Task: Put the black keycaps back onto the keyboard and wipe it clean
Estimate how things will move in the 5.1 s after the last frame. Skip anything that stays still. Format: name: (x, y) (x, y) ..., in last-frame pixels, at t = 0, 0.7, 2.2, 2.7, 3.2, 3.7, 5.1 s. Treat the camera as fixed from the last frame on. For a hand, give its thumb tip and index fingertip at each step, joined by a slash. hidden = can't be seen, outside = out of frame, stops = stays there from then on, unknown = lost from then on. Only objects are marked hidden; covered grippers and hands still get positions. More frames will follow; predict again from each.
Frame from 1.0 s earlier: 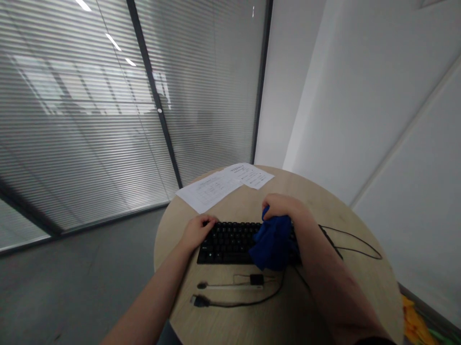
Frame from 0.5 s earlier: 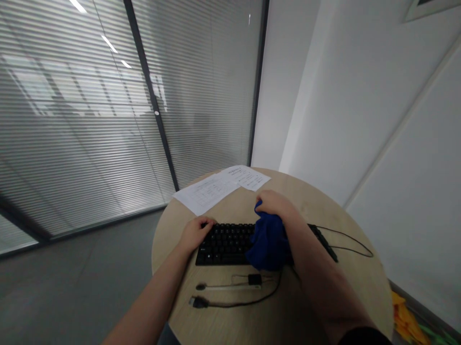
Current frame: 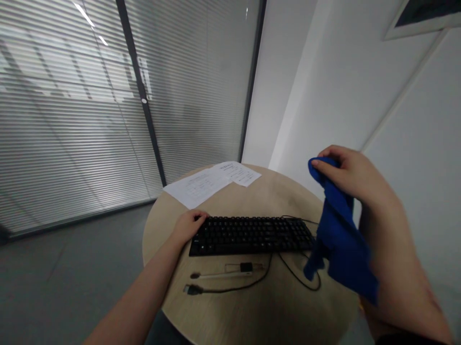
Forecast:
blue cleaning cloth: (340, 233) (285, 251) (285, 252) (286, 251) (288, 248) stops
right hand: (308, 165)/(311, 166) (257, 217)/(253, 217) (261, 217)/(258, 218) (261, 219)/(258, 220) (268, 212)/(265, 213) (266, 220)/(263, 220) (273, 215)/(272, 215)

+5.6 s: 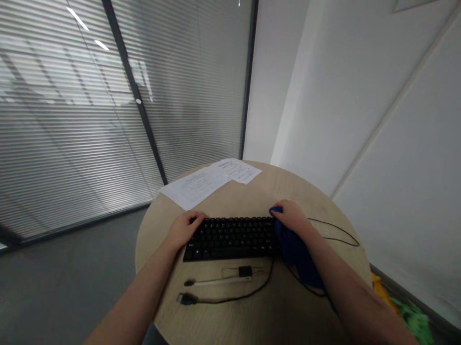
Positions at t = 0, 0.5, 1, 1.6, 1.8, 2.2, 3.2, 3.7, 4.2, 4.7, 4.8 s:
blue cleaning cloth: (294, 250) (299, 252) (294, 248) (297, 248) (297, 248) (299, 248) (301, 249) (312, 248) (315, 248) stops
right hand: (273, 211)/(273, 211) (277, 217)/(275, 217) (274, 211)/(274, 211) (279, 212)/(278, 212) (278, 210)/(278, 211) (280, 214)/(279, 214) (284, 212)/(281, 209) (305, 208)/(303, 209) (292, 211)/(293, 211) (301, 211)/(303, 213) (304, 211)/(306, 214)

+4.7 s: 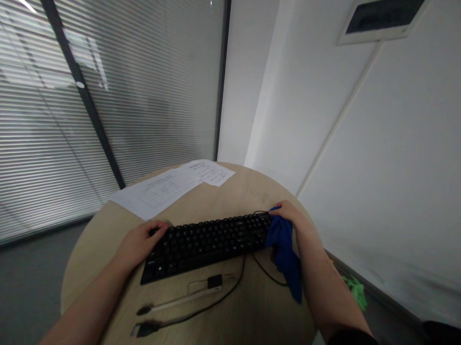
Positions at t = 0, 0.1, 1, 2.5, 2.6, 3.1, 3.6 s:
blue cleaning cloth: (284, 247) (285, 246) (285, 242) (233, 243) (233, 242) (228, 241) (210, 255)
left hand: (167, 227)/(168, 231) (168, 227)/(168, 231) (165, 225)/(168, 229) (139, 221)/(140, 227) (142, 222)/(139, 223) (145, 224)/(139, 220) unknown
right hand: (271, 212)/(273, 214) (274, 212)/(276, 215) (279, 208)/(280, 209) (160, 246)/(155, 249) (158, 245)/(155, 248) (162, 236)/(160, 240) (169, 235)/(165, 236)

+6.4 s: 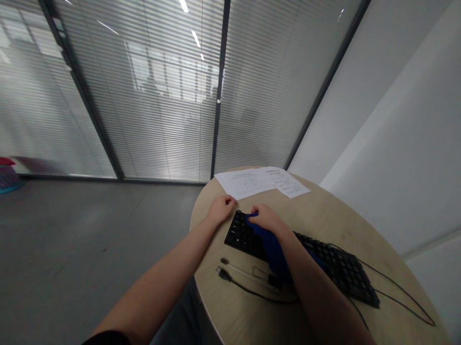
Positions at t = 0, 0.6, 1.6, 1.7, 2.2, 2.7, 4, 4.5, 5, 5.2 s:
blue cleaning cloth: (273, 248) (280, 248) (277, 251) (277, 251) (275, 250) (276, 250) (280, 252) (281, 252) (288, 250) (284, 252)
right hand: (251, 220)/(252, 219) (258, 215)/(259, 214) (254, 222)/(257, 222) (254, 222)/(256, 221) (253, 221)/(256, 221) (254, 220)/(256, 221) (258, 226)/(260, 222) (258, 224)/(261, 222) (266, 222)/(269, 220) (265, 227)/(268, 224)

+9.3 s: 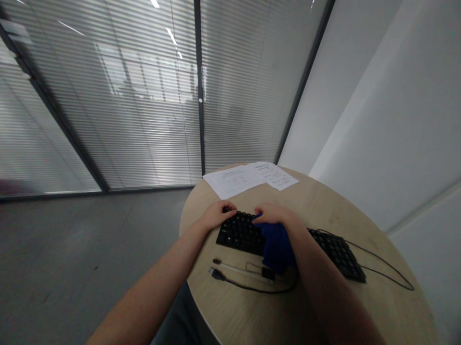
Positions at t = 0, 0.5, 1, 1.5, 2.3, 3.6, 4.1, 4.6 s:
blue cleaning cloth: (276, 244) (275, 245) (285, 244) (279, 246) (278, 246) (290, 248) (289, 248) (293, 246)
right hand: (254, 223)/(257, 221) (253, 222)/(258, 220) (265, 221)/(266, 219) (260, 225)/(260, 222) (261, 224)/(260, 221) (265, 223)/(263, 221) (263, 223)/(266, 221) (269, 217)/(269, 219)

